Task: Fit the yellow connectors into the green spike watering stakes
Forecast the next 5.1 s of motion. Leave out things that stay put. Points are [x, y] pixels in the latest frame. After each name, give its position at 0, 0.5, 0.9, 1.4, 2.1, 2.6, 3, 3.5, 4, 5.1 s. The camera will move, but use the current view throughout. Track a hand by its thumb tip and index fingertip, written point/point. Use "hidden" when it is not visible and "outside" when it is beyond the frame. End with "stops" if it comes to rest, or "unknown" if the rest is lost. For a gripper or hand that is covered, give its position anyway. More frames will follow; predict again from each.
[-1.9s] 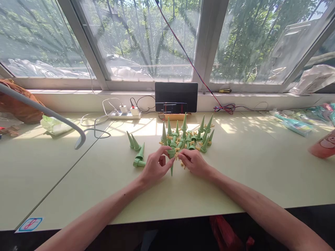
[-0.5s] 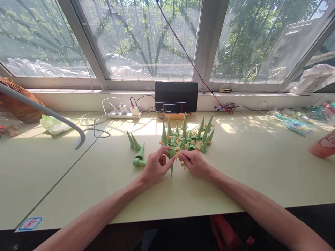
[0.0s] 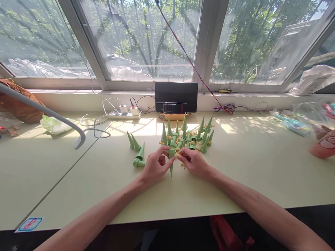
green spike watering stake: [172, 160] [172, 161] [171, 159] [171, 160] [172, 160] [172, 160] [174, 158] [157, 146] [156, 146] [159, 149]
left hand: [174, 158]/[171, 151] [174, 158]/[172, 151] [174, 158]/[171, 150] [175, 160]/[172, 152] [175, 160]/[172, 152] [171, 156]/[173, 147] [170, 159]/[177, 152] [162, 148]/[160, 152] [162, 147]/[155, 153] [175, 167]/[169, 174]
right hand: [178, 157]/[182, 160] [180, 154]/[184, 163] [178, 156]/[179, 158] [179, 156]/[182, 161] [180, 154]/[183, 163] [180, 150]/[183, 161] [181, 149]/[184, 161] [181, 150]/[184, 161] [180, 152]/[184, 163] [179, 154]/[187, 163]

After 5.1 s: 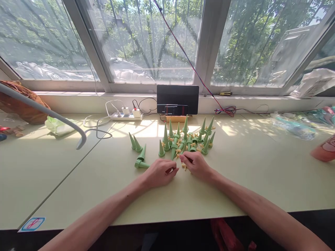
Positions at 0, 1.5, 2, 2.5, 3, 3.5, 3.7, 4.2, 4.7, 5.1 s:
green spike watering stake: [140, 165] [140, 165] [140, 165] [140, 165] [140, 165] [140, 165] [143, 165] [149, 167] [158, 157] [164, 158]
left hand: [176, 169]/[171, 175] [178, 170]/[171, 176] [178, 171]/[171, 177] [174, 175]/[171, 181] [173, 171]/[170, 177] [173, 167]/[171, 173] [168, 164]/[167, 166] [141, 167]/[148, 171] [166, 154]/[162, 158] [169, 156]/[163, 164]

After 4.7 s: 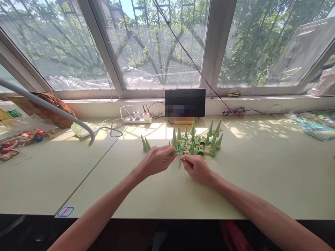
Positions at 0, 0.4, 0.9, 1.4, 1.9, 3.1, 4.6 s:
green spike watering stake: [169, 156] [174, 158] [175, 158] [176, 157] [181, 161] [180, 159] [178, 157]
left hand: [175, 154]/[172, 158] [178, 157]/[172, 164] [180, 155]/[175, 162] [180, 156]/[178, 159] [186, 163]/[183, 162] [181, 155]/[183, 152] [180, 153]/[180, 155]
right hand: [184, 161]/[180, 163] [185, 161]/[181, 164] [183, 165]/[180, 171] [190, 154]/[186, 154] [193, 149]/[205, 158] [190, 163]/[191, 165] [188, 154]/[187, 157]

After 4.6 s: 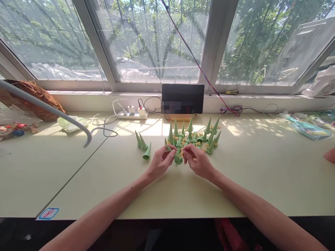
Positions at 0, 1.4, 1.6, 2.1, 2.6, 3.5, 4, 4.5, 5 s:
green spike watering stake: [174, 155] [174, 156] [174, 155] [175, 152] [177, 151] stops
right hand: [185, 152]/[184, 155] [183, 152]/[184, 155] [183, 153]/[184, 155] [183, 152]/[184, 154] [184, 150]/[186, 152] [184, 152]/[185, 153] [183, 152]/[184, 153] [181, 153]/[180, 159] [180, 155]/[182, 164]

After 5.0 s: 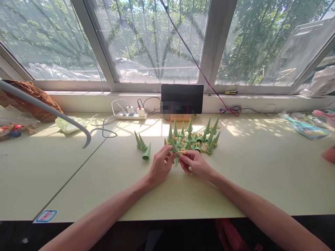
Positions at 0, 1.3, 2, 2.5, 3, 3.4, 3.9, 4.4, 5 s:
green spike watering stake: [175, 149] [176, 152] [178, 150] [178, 151] [176, 153] [175, 155] [176, 159] [177, 155] [181, 150]
left hand: [176, 153]/[176, 153] [176, 153]/[177, 160] [178, 161]/[178, 148] [177, 157]/[178, 151] [177, 157]/[175, 155] [177, 154]/[174, 159] [176, 151]/[170, 162] [173, 150]/[173, 162] [175, 145]/[178, 156]
right hand: [179, 155]/[182, 164] [181, 158]/[187, 168] [184, 153]/[186, 164] [183, 154]/[186, 164] [180, 156]/[184, 166] [180, 159]/[185, 167] [182, 157]/[188, 165] [183, 154]/[188, 164] [188, 153]/[186, 161]

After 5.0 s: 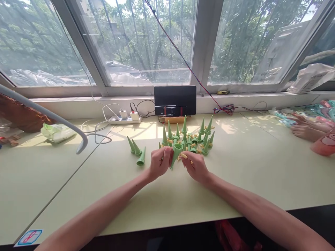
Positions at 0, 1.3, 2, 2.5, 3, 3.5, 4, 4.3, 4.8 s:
yellow connector valve: [183, 156] [182, 157] [184, 154] [184, 150] [185, 150] [185, 151] [183, 150] stops
left hand: [170, 149]/[174, 160] [174, 154]/[176, 162] [175, 156]/[176, 161] [180, 160]/[176, 165] [179, 159]/[177, 162] [180, 163]/[178, 165] stops
right hand: [184, 155]/[182, 164] [182, 158]/[180, 164] [183, 156]/[182, 163] [184, 154]/[189, 163] [184, 153]/[188, 162] [183, 155]/[186, 163] [183, 154]/[184, 163] [181, 156]/[177, 156] [178, 159]/[177, 156]

